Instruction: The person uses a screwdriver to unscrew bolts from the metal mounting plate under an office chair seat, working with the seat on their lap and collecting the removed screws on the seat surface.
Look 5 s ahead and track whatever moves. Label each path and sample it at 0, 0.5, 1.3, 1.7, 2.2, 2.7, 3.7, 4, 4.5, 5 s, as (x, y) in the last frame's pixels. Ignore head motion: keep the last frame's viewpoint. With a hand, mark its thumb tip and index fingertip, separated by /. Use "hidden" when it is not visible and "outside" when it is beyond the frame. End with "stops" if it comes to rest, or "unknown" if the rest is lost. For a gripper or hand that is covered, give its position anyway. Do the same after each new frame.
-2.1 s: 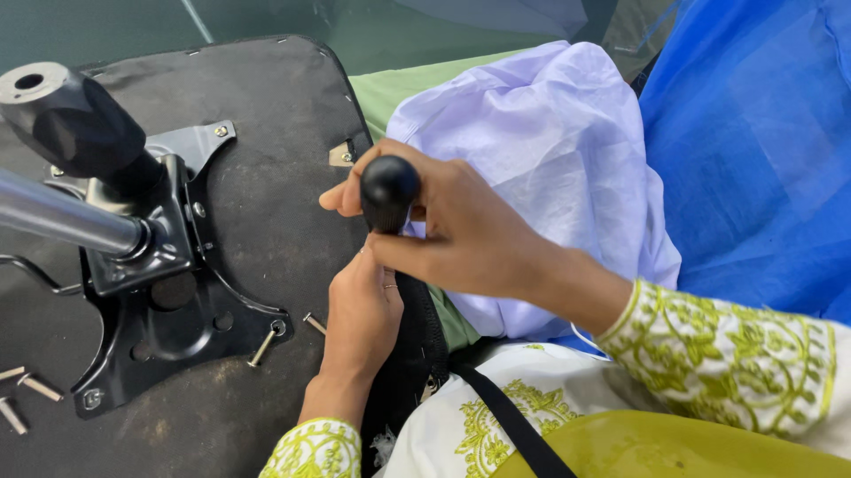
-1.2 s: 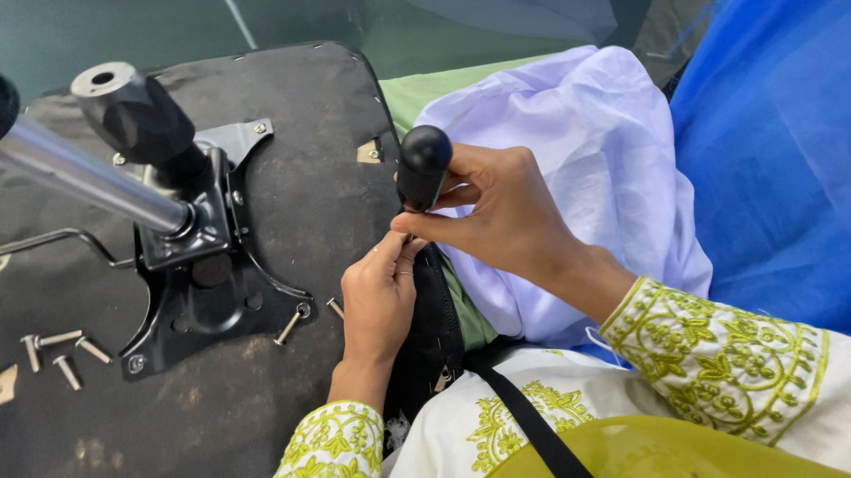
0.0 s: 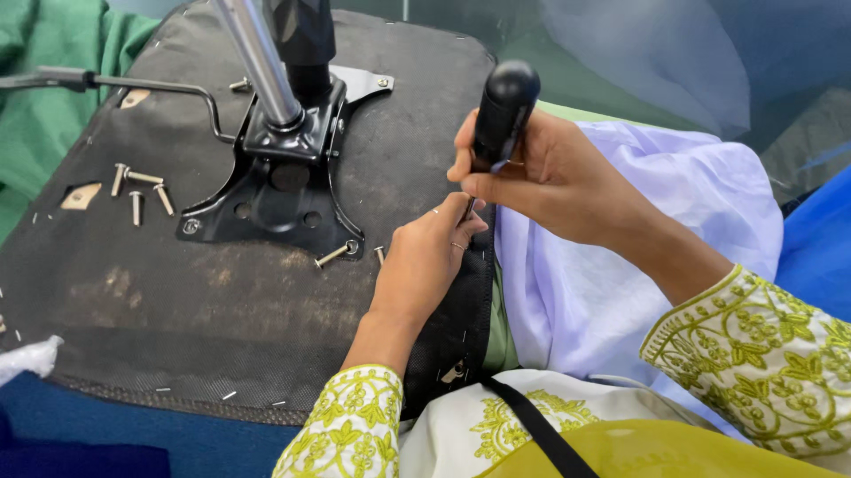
black-handled screwdriver: (500, 125) (515, 108) (542, 139) (530, 138) (537, 146) (509, 127) (505, 132) (467, 149) (505, 123) (515, 131)
left hand: (480, 220)/(469, 202) (479, 215)/(477, 187) (464, 248)/(461, 229) (463, 242)/(461, 222) (473, 230)/(485, 212) (469, 226)/(477, 210) (488, 219)/(472, 209) (465, 229)/(470, 208) (476, 215)/(475, 188) (481, 221)/(475, 204)
right hand: (473, 189)/(461, 148) (494, 170)/(487, 104) (511, 193)/(509, 148) (494, 192)/(505, 158) (496, 142)/(514, 141) (466, 161)/(481, 144) (487, 187)/(480, 124) (469, 201)/(456, 164) (496, 185)/(487, 126) (490, 192)/(497, 125)

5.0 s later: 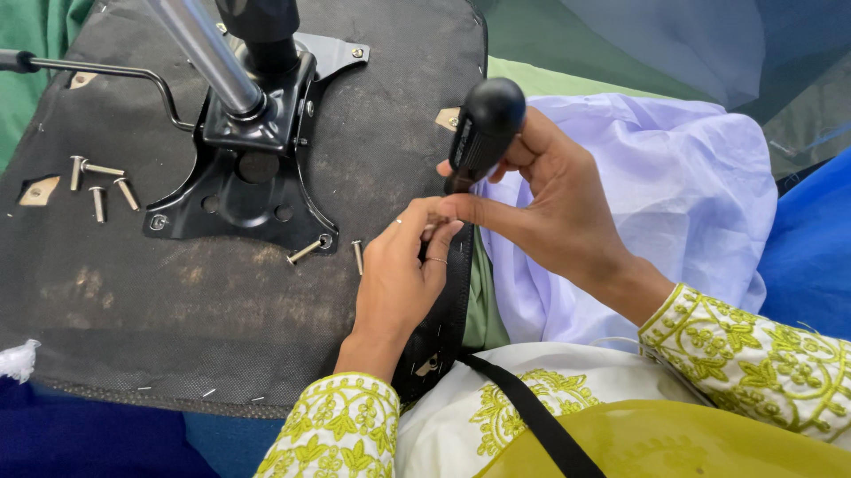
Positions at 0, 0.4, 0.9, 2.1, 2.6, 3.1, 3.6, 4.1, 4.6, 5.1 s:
black-handled screwdriver: (481, 138) (484, 177) (493, 152) (528, 179) (464, 154) (481, 153) (438, 164) (507, 135) (511, 130) (492, 155)
right hand: (453, 208)/(460, 130) (437, 234)/(455, 202) (452, 207)/(456, 167) (478, 221)/(473, 176) (450, 207)/(462, 135) (455, 200)/(449, 136) (441, 212)/(441, 156) (462, 185)/(462, 140) (461, 190)/(469, 136) (454, 216)/(453, 162)

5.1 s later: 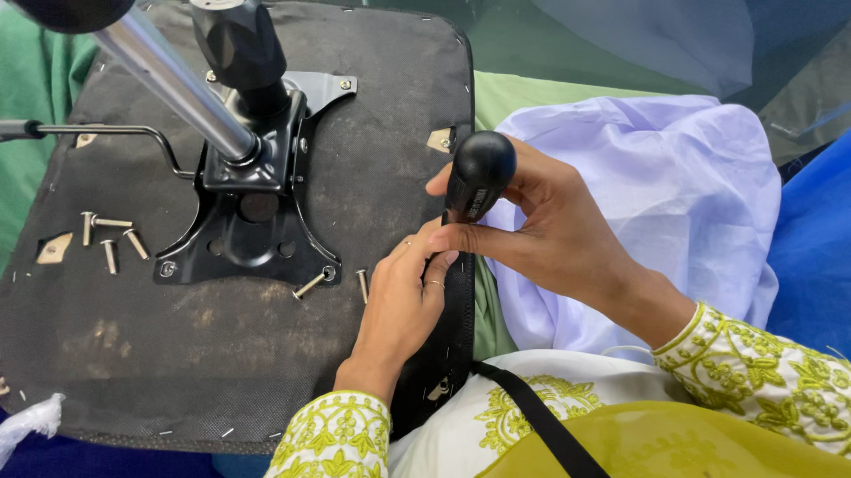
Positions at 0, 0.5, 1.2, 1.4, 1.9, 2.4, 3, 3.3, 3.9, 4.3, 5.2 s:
black-handled screwdriver: (476, 179) (502, 180) (496, 216) (453, 225) (470, 171) (439, 163) (457, 167) (460, 162) (458, 172) (478, 162) (403, 188)
left hand: (448, 254)/(451, 224) (452, 250)/(451, 235) (445, 254)/(449, 233) (438, 258)/(439, 219) (437, 245)/(441, 230) (443, 240)/(438, 226) (440, 245)/(439, 227) (446, 252)/(428, 207) (444, 238)/(432, 221) (450, 242)/(438, 227) (435, 249)/(433, 221)
right hand: (445, 241)/(438, 190) (444, 240)/(439, 154) (445, 265)/(450, 235) (431, 266)/(417, 198) (437, 239)/(426, 185) (456, 221)/(422, 173) (439, 243)/(426, 178) (435, 228)/(416, 138) (444, 238)/(422, 182) (441, 234)/(424, 179) (426, 239)/(397, 181)

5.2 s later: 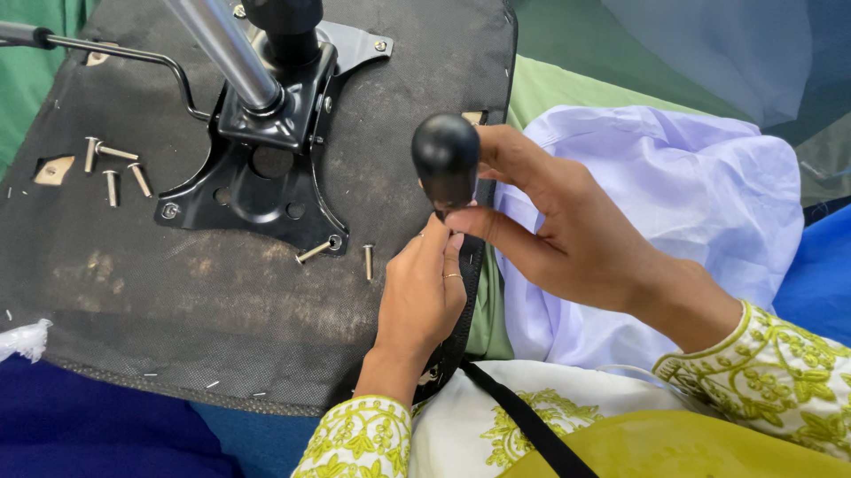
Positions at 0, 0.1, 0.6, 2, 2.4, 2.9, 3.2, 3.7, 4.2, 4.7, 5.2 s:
black-handled screwdriver: (447, 166) (459, 157) (491, 155) (501, 186) (515, 114) (547, 140) (542, 146) (528, 144) (503, 154) (534, 184) (521, 201)
left hand: (456, 238)/(459, 209) (456, 233)/(454, 216) (462, 237)/(463, 200) (462, 243)/(467, 224) (482, 261)/(465, 195) (480, 257)/(455, 199) (482, 264)/(458, 209) (482, 266)/(464, 216) (484, 252)/(479, 221) (484, 255)/(481, 228) (482, 251)/(478, 245)
right hand: (460, 226)/(442, 158) (470, 216)/(446, 155) (488, 225)/(477, 139) (461, 237)/(458, 195) (484, 158)/(490, 100) (547, 138)/(541, 135) (541, 147)/(543, 126) (519, 160)/(533, 110) (495, 218)/(481, 131) (500, 254)/(486, 168) (492, 266)/(477, 179)

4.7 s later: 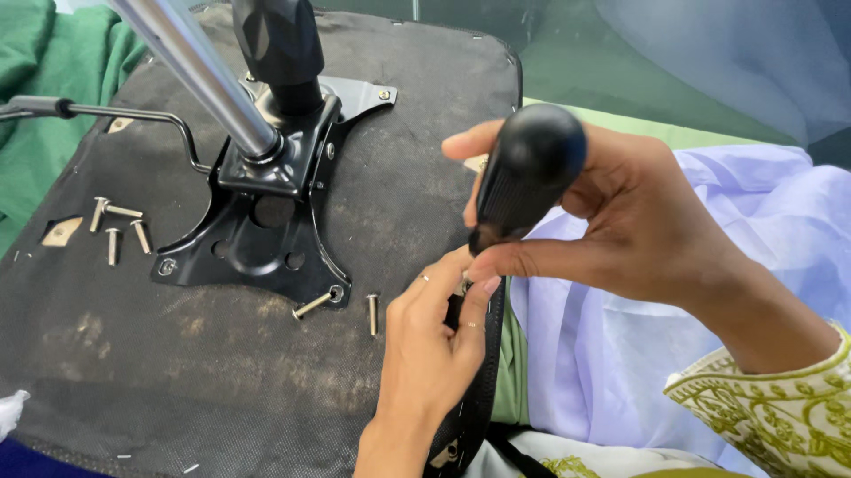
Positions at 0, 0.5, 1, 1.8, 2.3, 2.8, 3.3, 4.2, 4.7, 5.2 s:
black-handled screwdriver: (521, 181) (510, 204) (556, 182) (475, 183) (480, 160) (577, 150) (573, 144) (518, 154) (494, 161) (455, 155)
left hand: (486, 280)/(480, 249) (482, 274)/(478, 269) (482, 285)/(479, 276) (481, 266)/(478, 252) (488, 279)/(488, 255) (485, 293)/(464, 230) (493, 295)/(461, 236) (499, 297)/(467, 254) (500, 300)/(466, 275) (491, 284)/(473, 261)
right hand: (491, 269)/(462, 167) (483, 285)/(454, 182) (470, 284)/(457, 196) (455, 279)/(435, 223) (468, 244)/(452, 176) (575, 143)/(563, 137) (566, 155)/(548, 123) (482, 235)/(504, 162) (448, 245)/(493, 167) (443, 236)/(432, 162)

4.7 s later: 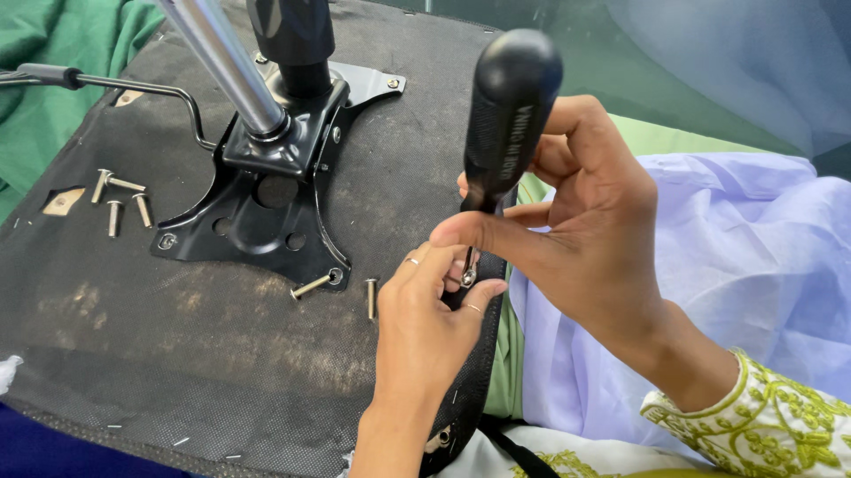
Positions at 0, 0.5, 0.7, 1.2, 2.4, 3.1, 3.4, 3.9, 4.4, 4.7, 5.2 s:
black-handled screwdriver: (501, 137) (463, 130) (479, 115) (545, 115) (483, 153) (561, 135) (554, 115) (471, 136) (501, 114) (547, 113) (590, 126)
left hand: (500, 286)/(467, 259) (491, 269)/(475, 246) (478, 269)/(478, 225) (480, 268)/(485, 226) (493, 274)/(468, 262) (486, 263)/(483, 244) (497, 268)/(476, 254) (500, 264)/(466, 272) (497, 266)/(479, 249) stops
right hand: (452, 220)/(501, 142) (447, 211)/(440, 136) (464, 209)/(466, 114) (507, 211)/(509, 88) (472, 246)/(452, 151) (478, 229)/(479, 158) (498, 211)/(504, 105) (467, 227)/(465, 115) (479, 209)/(477, 113) (484, 207)/(488, 121) (492, 213)/(495, 130)

